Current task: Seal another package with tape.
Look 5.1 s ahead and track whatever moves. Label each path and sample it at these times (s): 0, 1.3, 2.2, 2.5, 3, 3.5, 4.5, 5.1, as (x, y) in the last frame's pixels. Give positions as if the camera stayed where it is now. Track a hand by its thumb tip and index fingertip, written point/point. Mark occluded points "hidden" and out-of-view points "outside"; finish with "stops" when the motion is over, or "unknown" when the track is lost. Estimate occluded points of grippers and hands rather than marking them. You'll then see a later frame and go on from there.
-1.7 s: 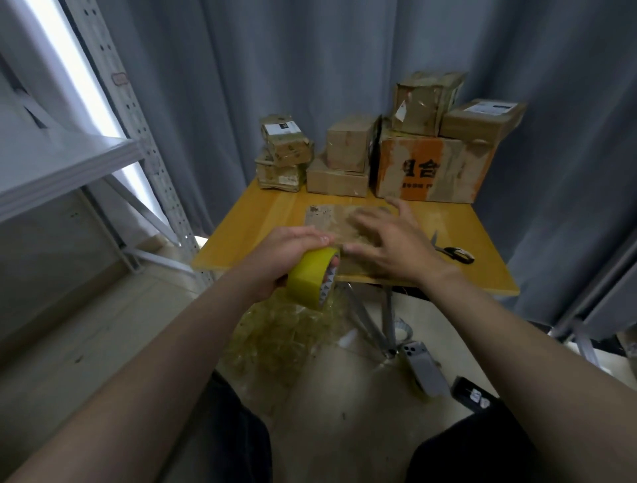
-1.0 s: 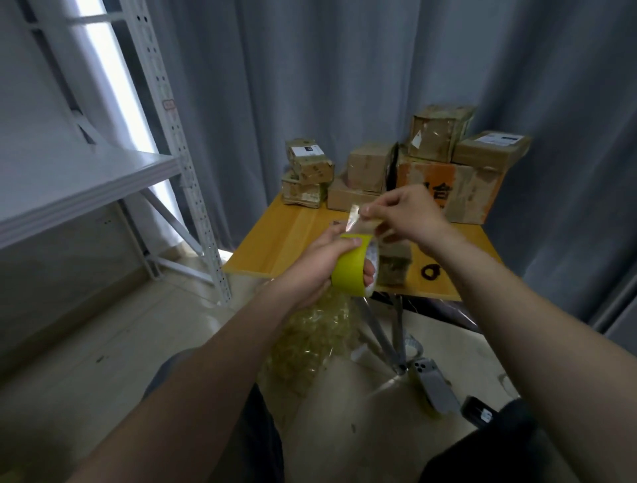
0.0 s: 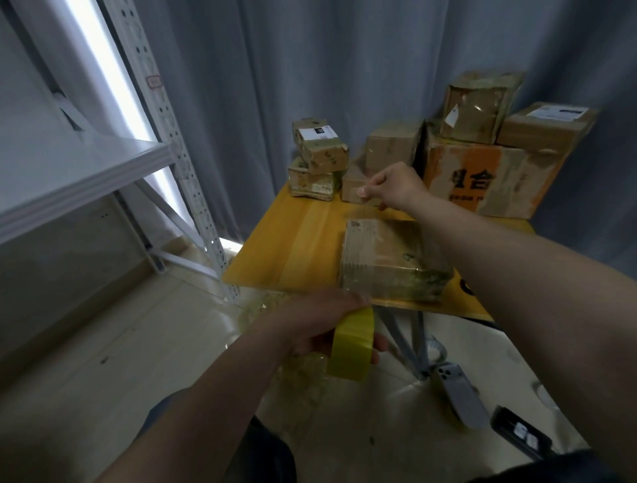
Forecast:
yellow tape roll: (352, 343) (357, 338) (361, 339) (367, 343) (384, 347) (411, 335) (408, 311) (411, 299)
tape-covered cardboard box: (393, 259) (393, 259) (393, 259) (393, 259) (393, 259) (394, 258) (398, 247) (406, 250)
left hand: (368, 295)/(369, 308) (371, 293)/(372, 309) (374, 291)/(376, 310) (378, 306)/(378, 316) (329, 317)/(323, 303) (375, 294)/(373, 241) (377, 260)/(370, 207) (378, 246)/(402, 228)
right hand: (356, 192)/(360, 197) (317, 235)/(346, 221) (334, 192)/(341, 206) (366, 290)/(394, 328) (378, 335)/(378, 356) (413, 321)/(405, 342) (421, 275)/(413, 311) (423, 274)/(410, 299)

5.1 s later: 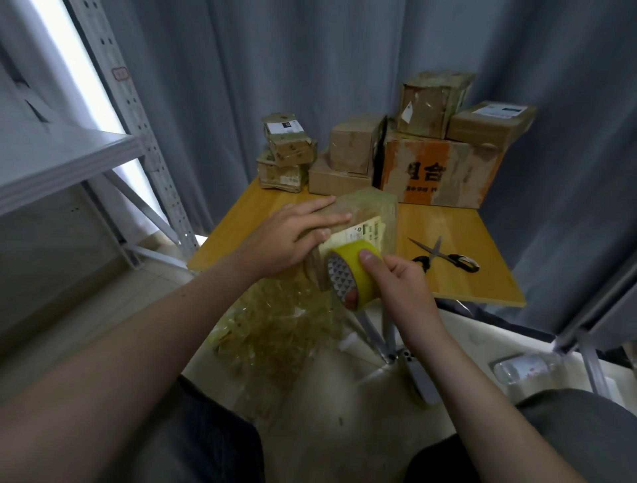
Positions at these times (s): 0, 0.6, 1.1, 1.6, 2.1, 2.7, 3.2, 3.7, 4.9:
yellow tape roll: (353, 274) (318, 205) (342, 244) (346, 287) (345, 288) (347, 200) (328, 185) (354, 242) (328, 209)
tape-covered cardboard box: (350, 231) (338, 234) (333, 226) (352, 232) (354, 231) (341, 243) (334, 241) (350, 219) (339, 238)
left hand: (327, 228)/(348, 212) (321, 260)/(291, 192) (336, 259)/(305, 185) (334, 268)/(314, 204) (330, 260)/(354, 241) (322, 211)/(329, 206) (335, 240)/(312, 185) (338, 232)/(305, 183) (307, 214)/(318, 203)
right hand: (363, 252)/(352, 275) (323, 202)/(319, 208) (342, 205)/(347, 242) (345, 256)/(358, 289) (350, 251)/(352, 285) (352, 202)/(352, 186) (336, 185)/(336, 187) (363, 215)/(363, 238) (333, 208)/(333, 213)

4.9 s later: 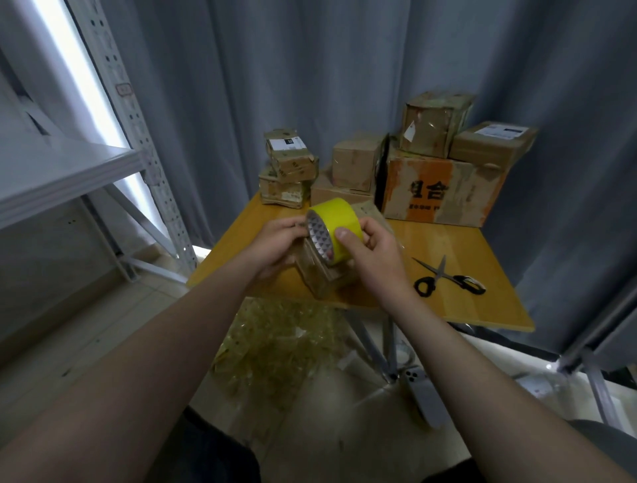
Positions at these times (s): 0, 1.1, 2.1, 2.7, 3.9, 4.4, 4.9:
yellow tape roll: (333, 231) (366, 320) (349, 344) (346, 341) (340, 347) (340, 345) (325, 349)
tape-covered cardboard box: (343, 259) (362, 256) (377, 266) stops
black-handled scissors: (444, 277) (444, 277) (444, 277) (444, 277) (417, 328) (397, 316) (396, 346)
left hand: (310, 233)/(321, 222) (342, 292)/(329, 228) (341, 279)/(359, 246) (356, 316)/(340, 298) (351, 308)/(352, 311) (352, 307)/(347, 311) (342, 311)/(336, 321)
right hand: (338, 230)/(339, 235) (361, 290)/(361, 313) (342, 310)/(336, 327) (350, 325)/(359, 350) (418, 348)/(425, 341) (391, 324)/(403, 322) (388, 381)/(398, 355)

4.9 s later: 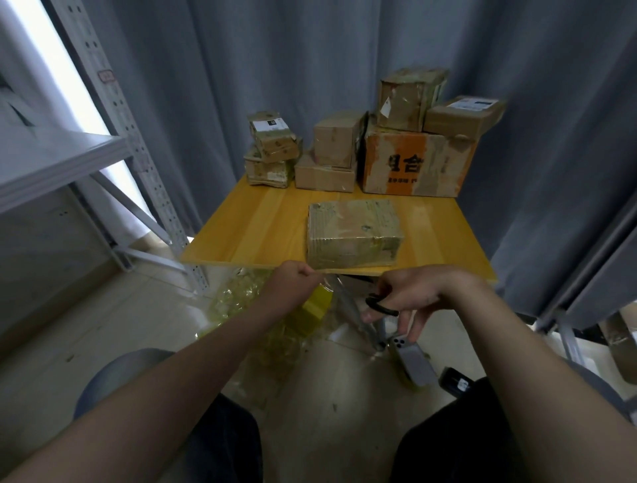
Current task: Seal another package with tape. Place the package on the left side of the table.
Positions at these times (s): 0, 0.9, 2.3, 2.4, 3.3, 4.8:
yellow tape roll: (310, 309) (290, 272) (262, 224) (259, 204) (240, 135) (238, 160)
tape-covered cardboard box: (353, 233) (351, 235) (337, 223) (333, 210) (268, 107) (275, 107)
black-handled scissors: (373, 302) (432, 239) stops
left hand: (324, 274)/(319, 284) (296, 233)/(303, 238) (253, 187)/(262, 189) (249, 169)/(257, 172) (242, 116)/(230, 115) (230, 141)/(234, 141)
right hand: (361, 325)/(375, 309) (347, 223)/(346, 210) (312, 239)/(344, 228) (312, 227)/(340, 215) (276, 88)/(295, 92) (280, 100)/(292, 124)

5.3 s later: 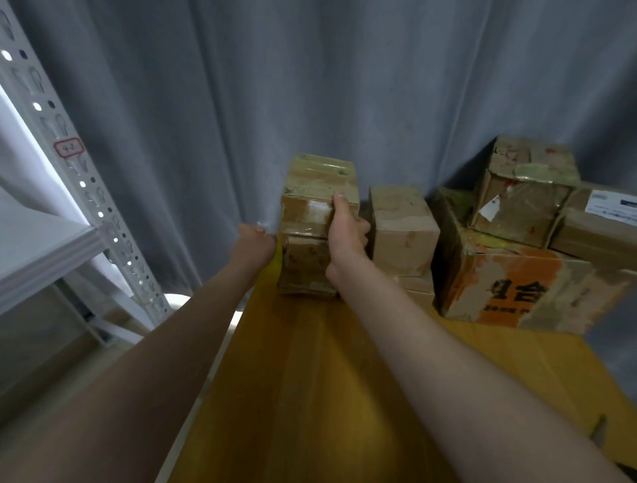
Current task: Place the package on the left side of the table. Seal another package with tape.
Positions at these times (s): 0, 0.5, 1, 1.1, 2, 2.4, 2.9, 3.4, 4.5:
yellow tape roll: (271, 255) (246, 230) (295, 181) (321, 200) outside outside outside outside outside
brown box with white labels and red mark: (403, 229) (404, 224) (434, 186) (474, 186) outside stops
left hand: (274, 239)/(263, 242) (248, 212)/(241, 199) (296, 148)/(287, 134) (324, 161)/(315, 147) (441, 431)/(444, 422) (558, 470)/(528, 450) outside outside outside
right hand: (337, 194)/(353, 221) (371, 194)/(405, 173) (410, 195)/(446, 182) (475, 182)/(491, 188) (500, 370)/(482, 376) (545, 467)/(511, 462) (547, 327)/(548, 339) (474, 301)/(474, 308) (455, 357)/(472, 374)

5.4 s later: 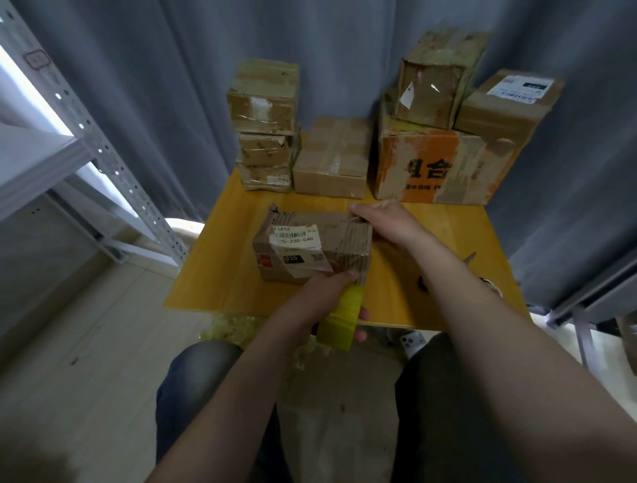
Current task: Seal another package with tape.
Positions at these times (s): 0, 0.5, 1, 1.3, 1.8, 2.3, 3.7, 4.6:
yellow tape roll: (340, 317) (340, 315) (341, 310) (340, 312) (352, 264) (324, 202) (348, 293) (348, 293)
brown box with white labels and red mark: (313, 246) (313, 246) (312, 253) (317, 254) (293, 261) (287, 253) (282, 247) (280, 243)
left hand: (358, 273)/(356, 287) (356, 271)/(357, 284) (356, 258)/(346, 255) (321, 265)/(326, 210) (326, 238)/(321, 223) (314, 254)/(314, 202) (316, 248)/(305, 193) (321, 244)/(307, 194)
right hand: (349, 203)/(349, 223) (342, 228)/(341, 223) (345, 264)/(336, 227) (362, 245)/(381, 267) (367, 249)/(362, 271) (328, 206)/(324, 214) (303, 248)/(308, 217) (315, 224)/(314, 203)

